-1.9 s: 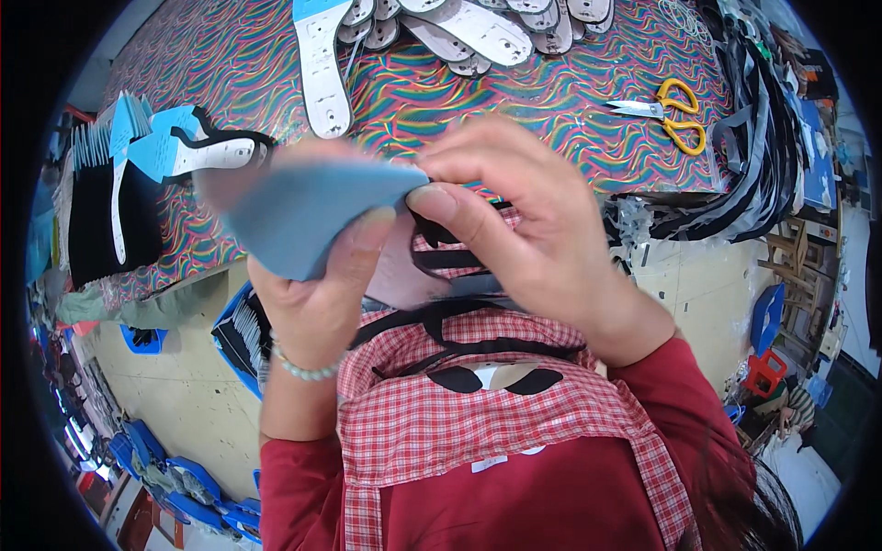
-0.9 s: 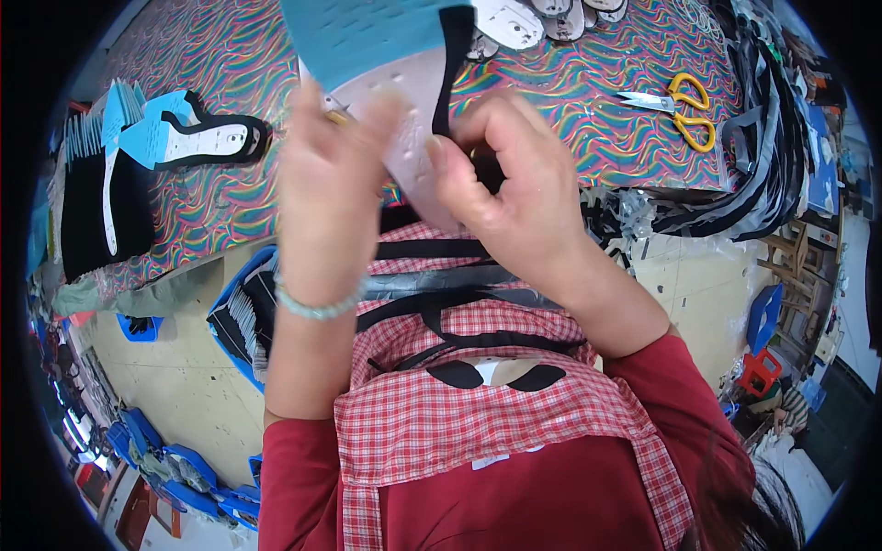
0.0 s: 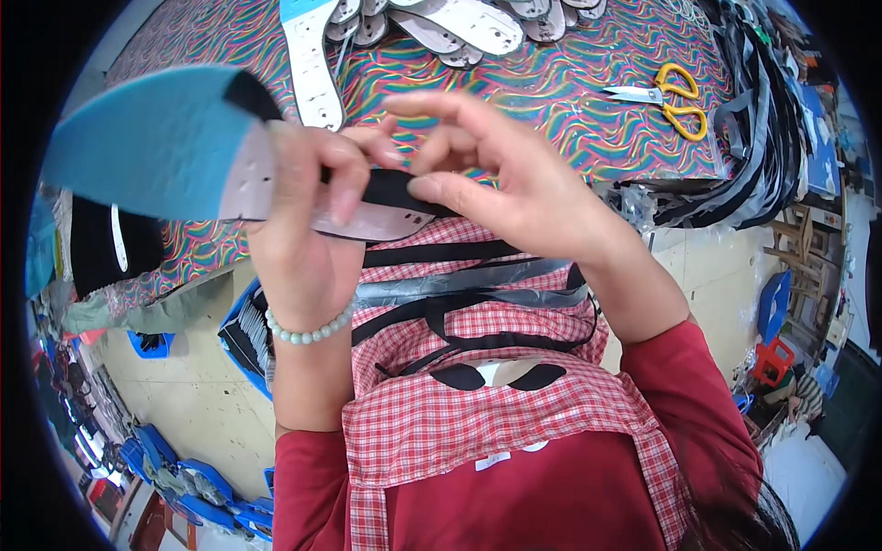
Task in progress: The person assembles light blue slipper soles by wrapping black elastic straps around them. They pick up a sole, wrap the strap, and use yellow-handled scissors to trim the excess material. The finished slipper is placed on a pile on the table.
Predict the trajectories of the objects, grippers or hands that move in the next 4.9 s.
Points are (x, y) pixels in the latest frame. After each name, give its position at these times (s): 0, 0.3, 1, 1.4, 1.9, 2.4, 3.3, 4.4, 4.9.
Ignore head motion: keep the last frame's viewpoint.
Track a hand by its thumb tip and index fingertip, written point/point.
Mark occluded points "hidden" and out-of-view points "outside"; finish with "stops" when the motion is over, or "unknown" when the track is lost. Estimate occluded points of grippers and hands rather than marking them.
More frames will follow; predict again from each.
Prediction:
light blue and white slipper sole: (248, 172) (256, 196) (357, 148) (379, 179) (353, 203) (359, 207) (228, 281) (308, 188) (388, 150)
yellow-handled scissors: (663, 98) (663, 98) (663, 98) (663, 98) (663, 98) (663, 98) (663, 98) (478, 202) (644, 96)
black elastic strap: (393, 189) (386, 177) (431, 82) (454, 94) (380, 168) (411, 201) (418, 243) (357, 102) (439, 77)
left hand: (266, 145)/(343, 144) (199, 155)/(239, 162) (329, 179)/(303, 115) (402, 212)/(394, 171) (343, 159)/(361, 109) (269, 186)/(356, 155) (211, 260)/(240, 221) (292, 134)/(320, 116) (441, 132)/(447, 101)
right hand: (422, 184)/(393, 112) (421, 209)/(410, 145) (448, 148)/(425, 59) (466, 90)/(429, 9) (404, 182)/(403, 156) (414, 225)/(431, 193) (627, 122)/(609, 86) (472, 248)/(469, 146) (494, 163)/(492, 153)

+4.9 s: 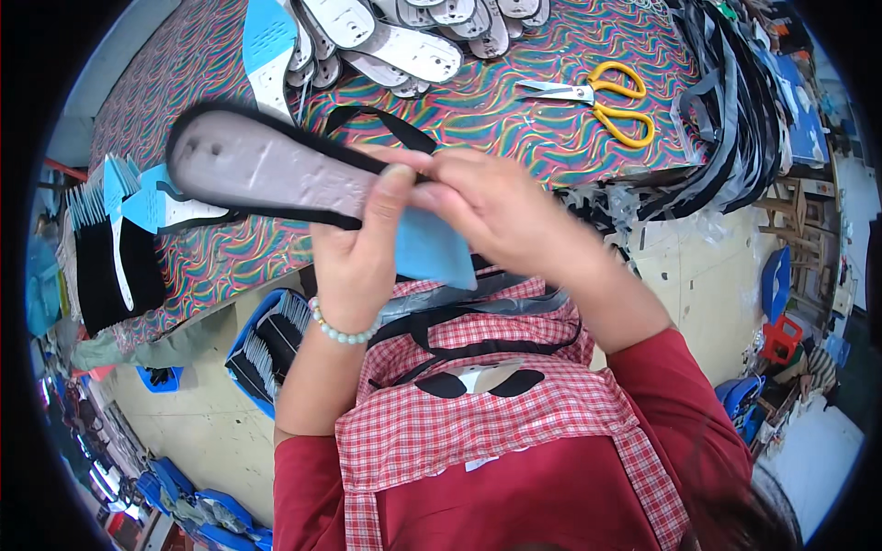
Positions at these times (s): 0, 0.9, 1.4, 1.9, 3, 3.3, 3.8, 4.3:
light blue and white slipper sole: (345, 193) (149, 257) (168, 194) stops
light blue and white slipper sole: (269, 72) (269, 72) (269, 72) (276, 83) (315, 238) (317, 250) (253, 263) (333, 145)
black elastic strap: (379, 121) (379, 121) (478, 170) (411, 160) (403, 252) (393, 261) (330, 244) (382, 151)
left hand: (383, 173)/(393, 140) (217, 248)/(185, 166) (452, 274)/(462, 224) (266, 54)/(232, 47) (329, 229)/(322, 199) (326, 234)/(322, 188) (228, 244)/(275, 155) (322, 150)/(333, 129)
right hand: (445, 190)/(445, 179) (434, 158)/(437, 145) outside (309, 52)/(298, 46) (369, 199)/(370, 180) (370, 219)/(372, 207) (366, 265)/(361, 251) (380, 213)/(397, 196)

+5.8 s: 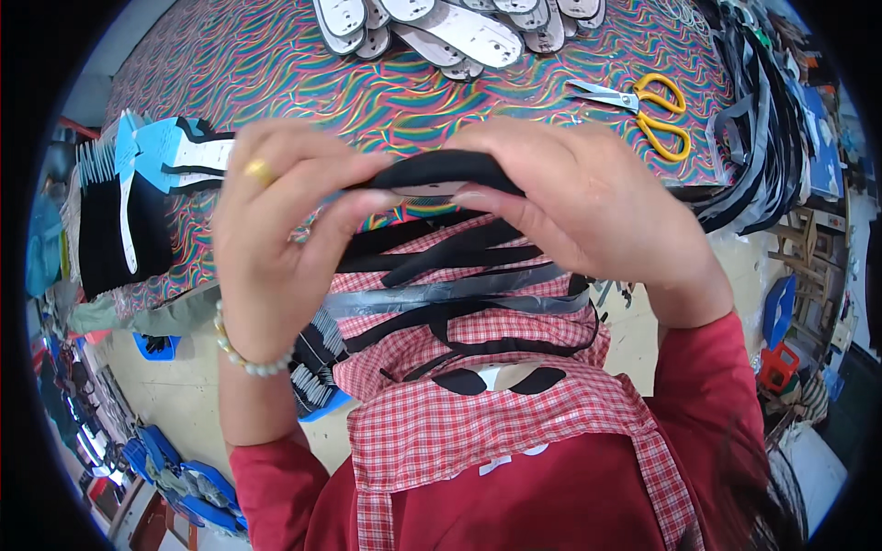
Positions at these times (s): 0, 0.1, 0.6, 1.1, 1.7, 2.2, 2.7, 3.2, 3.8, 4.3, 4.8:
light blue and white slipper sole: (379, 190) (423, 235) (376, 211) (369, 225) (343, 237) (289, 211) (343, 182) (372, 202) (356, 177) (373, 227) (197, 201)
yellow-handled scissors: (641, 106) (641, 106) (641, 106) (641, 106) (641, 106) (640, 102) (627, 147) (513, 243) (659, 90) stops
black elastic strap: (434, 168) (423, 210) (416, 167) (402, 209) (404, 200) (383, 131) (403, 128) (422, 136) (426, 159) stops
left hand: (389, 214)/(384, 165) (415, 236)/(411, 190) (347, 183)/(374, 141) (300, 171)/(384, 171) (362, 178)/(380, 159) (286, 171)/(311, 140) (342, 121)/(372, 108) (365, 148)/(402, 133) (422, 136)/(441, 139) (171, 230)/(286, 59) (245, 221)/(243, 84)
right hand: (469, 211)/(451, 159) (470, 235)/(440, 165) (441, 183)/(437, 166) (434, 230)/(444, 208) (452, 210)/(437, 208) (645, 119)/(646, 88) (636, 183)/(639, 132) (497, 292)/(498, 187) (473, 213)/(472, 219) (446, 224)/(442, 234) (450, 177)/(442, 154)

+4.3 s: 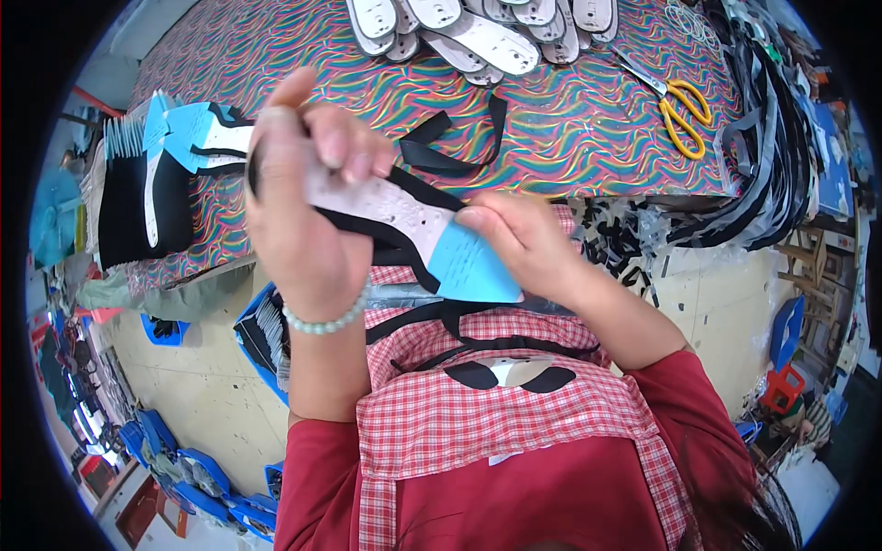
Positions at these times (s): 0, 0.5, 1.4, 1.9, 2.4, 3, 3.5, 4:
light blue and white slipper sole: (393, 218) (224, 179) hidden hidden (205, 141) stops
black elastic strap: hidden (447, 282) (365, 332) (275, 349) (243, 345) (252, 327) (335, 231) (402, 324)
clear plastic backing strip: hidden hidden hidden hidden hidden hidden (653, 190) (598, 367)
left hand: (214, 184)/(329, 51) (278, 192)/(286, 71) (298, 337)/(303, 322) (185, 374)/(176, 348) (198, 353)/(199, 297) (212, 349)/(243, 269) (123, 349)/(116, 341) (149, 374)/(147, 367)
right hand: (462, 218)/(458, 229) (468, 175)/(461, 153) (391, 327)/(381, 305) (304, 370)/(277, 326) (277, 359)/(280, 335) (284, 338)/(291, 319) (777, 216)/(782, 215) (685, 336)/(686, 327)

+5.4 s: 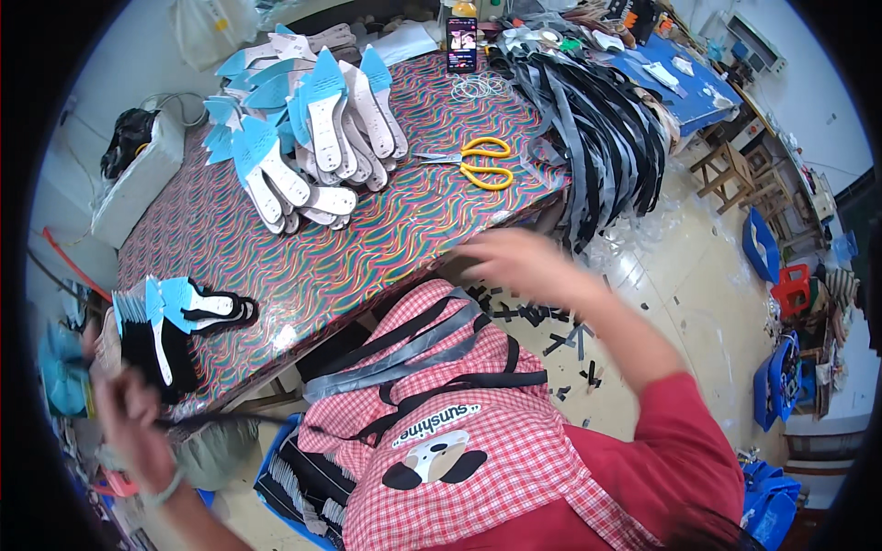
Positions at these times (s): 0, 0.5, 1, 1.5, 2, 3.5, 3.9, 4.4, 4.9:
light blue and white slipper sole: (273, 165) (273, 165) (273, 165) (273, 165) (273, 165) (257, 276) (298, 296) (304, 287) (285, 284)
black elastic strap: (283, 420) (258, 378) (305, 465) (390, 257) (335, 253) (345, 318) (347, 284) (342, 281) (329, 288)
left hand: (104, 372)/(112, 361) (83, 425)/(82, 419) (91, 337)/(97, 321) (382, 310)/(411, 323) (284, 162)/(266, 150) (237, 257)/(235, 233) (300, 280)/(304, 271) (306, 277)/(301, 267) (290, 263)/(303, 239)
right hand: (484, 282)/(465, 262) (358, 354)/(365, 362) (337, 385)/(320, 358) (371, 160)/(354, 167) (343, 201)/(330, 200) (286, 231)/(286, 229) (327, 254)/(321, 259) (327, 259)/(332, 257) (315, 270)/(317, 287)

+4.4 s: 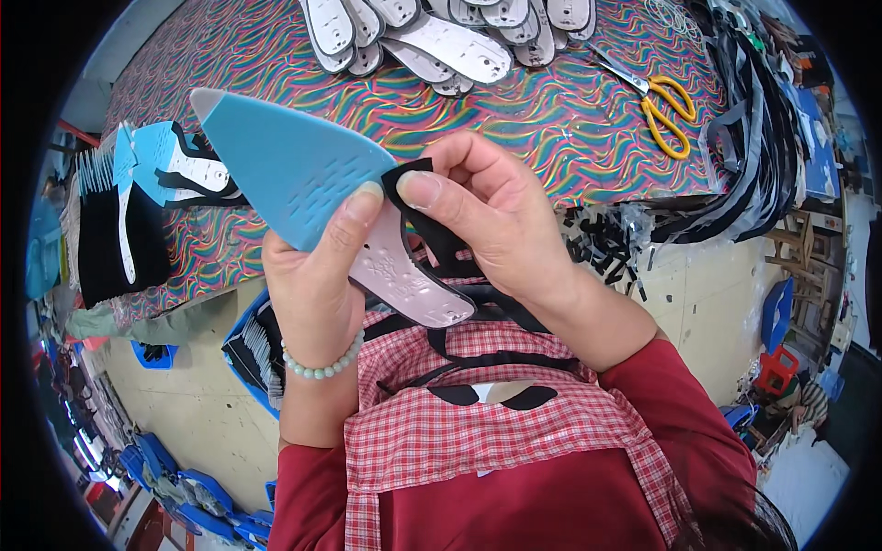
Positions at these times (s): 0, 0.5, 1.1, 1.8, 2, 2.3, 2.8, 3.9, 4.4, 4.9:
light blue and white slipper sole: (345, 214) (303, 234) (288, 286) (276, 306) (363, 192) (366, 158) (281, 197) (400, 298) (351, 262) (353, 266)
black elastic strap: (438, 237) (413, 250) (417, 278) (407, 279) (419, 214) (440, 208) (400, 245) (405, 267) (381, 221) (401, 259)
left hand: (354, 200)/(345, 172) (334, 190)/(373, 125) (290, 277)/(359, 171) (293, 250)/(332, 140) (359, 156)/(386, 110) (408, 169)/(404, 140) (295, 179)/(380, 166) (415, 309)/(412, 261) (357, 231)/(356, 166) (246, 214)/(340, 198)
right hand: (418, 182)/(423, 172) (392, 209)/(378, 231) (400, 254)/(351, 214) (418, 305)/(405, 284) (423, 275)/(429, 269) (424, 221)/(437, 196) (421, 197)/(403, 133) (448, 288)/(424, 243) (397, 240)/(394, 219) (408, 277)/(423, 252)

